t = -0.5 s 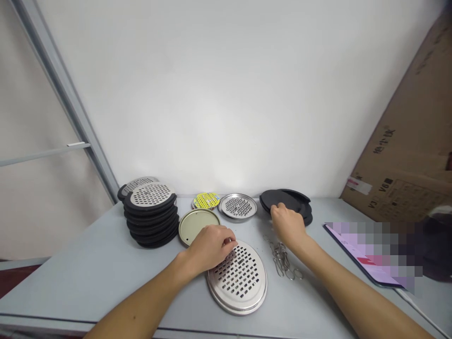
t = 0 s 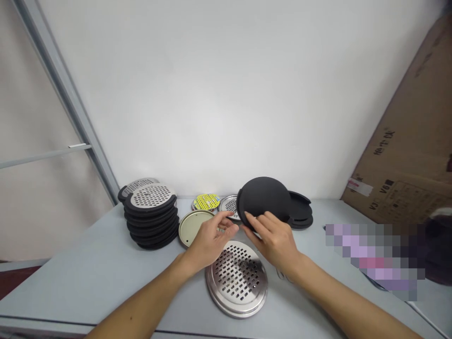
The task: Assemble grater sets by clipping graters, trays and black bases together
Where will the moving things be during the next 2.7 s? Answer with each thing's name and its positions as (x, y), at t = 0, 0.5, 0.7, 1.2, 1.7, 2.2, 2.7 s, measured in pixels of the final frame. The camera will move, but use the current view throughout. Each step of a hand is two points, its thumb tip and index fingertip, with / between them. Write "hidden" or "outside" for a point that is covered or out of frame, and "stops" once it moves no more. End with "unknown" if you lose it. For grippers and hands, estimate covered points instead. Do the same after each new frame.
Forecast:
round perforated steel grater with tray: (237, 278) (237, 278) (237, 278) (237, 278) (237, 278) (248, 266) (278, 236)
round black plastic base: (264, 202) (239, 225) (232, 227) (230, 225) (231, 227) (228, 236) (230, 275)
left hand: (237, 226)/(237, 216) (226, 213)/(227, 208) (217, 206)/(219, 203) (213, 204)/(216, 199) (215, 205)/(219, 203) (213, 214)/(216, 211) (215, 242)/(219, 238)
right hand: (247, 226)/(246, 214) (248, 235)/(247, 225) (276, 205)/(274, 202) (248, 248)/(253, 250) (243, 258)/(244, 251) (250, 239)/(258, 243) (281, 215)/(279, 221)

